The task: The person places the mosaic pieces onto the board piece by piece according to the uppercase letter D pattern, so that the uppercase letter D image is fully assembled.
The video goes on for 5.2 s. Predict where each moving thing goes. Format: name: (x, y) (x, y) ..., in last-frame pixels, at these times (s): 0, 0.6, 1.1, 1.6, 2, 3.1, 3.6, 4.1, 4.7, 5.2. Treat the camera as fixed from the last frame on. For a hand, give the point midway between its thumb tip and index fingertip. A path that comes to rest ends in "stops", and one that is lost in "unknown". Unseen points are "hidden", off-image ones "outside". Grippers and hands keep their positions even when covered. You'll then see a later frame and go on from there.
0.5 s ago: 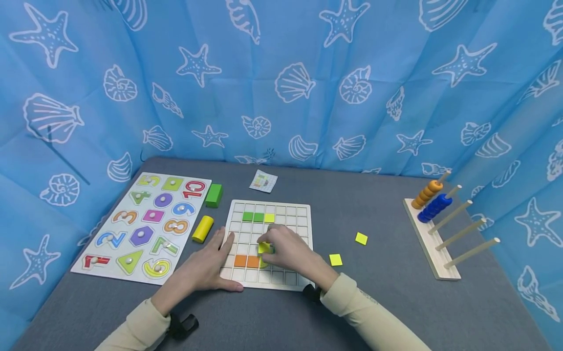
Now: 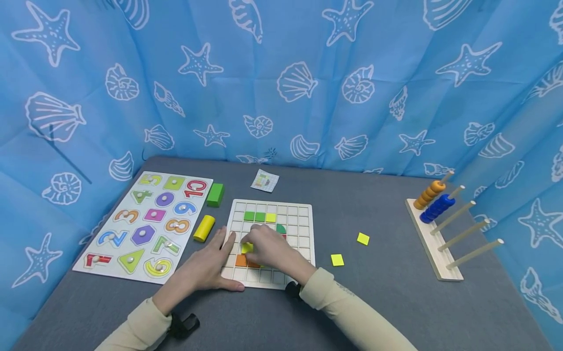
right hand: (250, 249) (249, 248) (249, 247) (263, 245) (286, 250) (331, 266) (335, 264) stops

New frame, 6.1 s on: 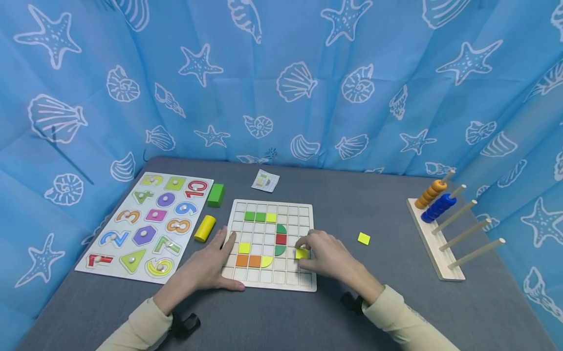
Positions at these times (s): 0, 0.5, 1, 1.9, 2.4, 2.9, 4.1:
yellow square mosaic tile: (302, 253) (278, 247) (256, 244) (246, 235) stops
right hand: (304, 256) (280, 249) (259, 245) (250, 236) (249, 235) (251, 233) (335, 233)

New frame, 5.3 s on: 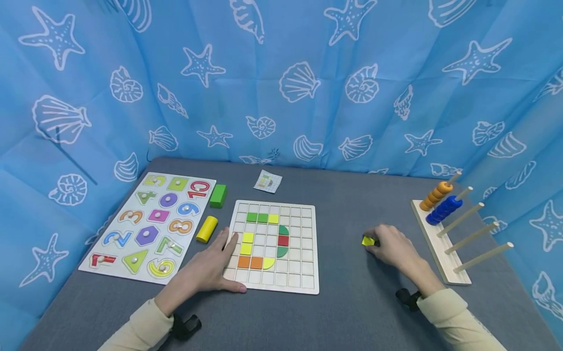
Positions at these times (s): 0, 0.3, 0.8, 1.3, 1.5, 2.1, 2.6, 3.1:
yellow square mosaic tile: (369, 241) (365, 242) (348, 237) (314, 229) (301, 228) (266, 227) (251, 227) (252, 227)
right hand: (371, 243) (368, 244) (350, 240) (317, 231) (304, 229) (269, 228) (256, 228) (259, 227)

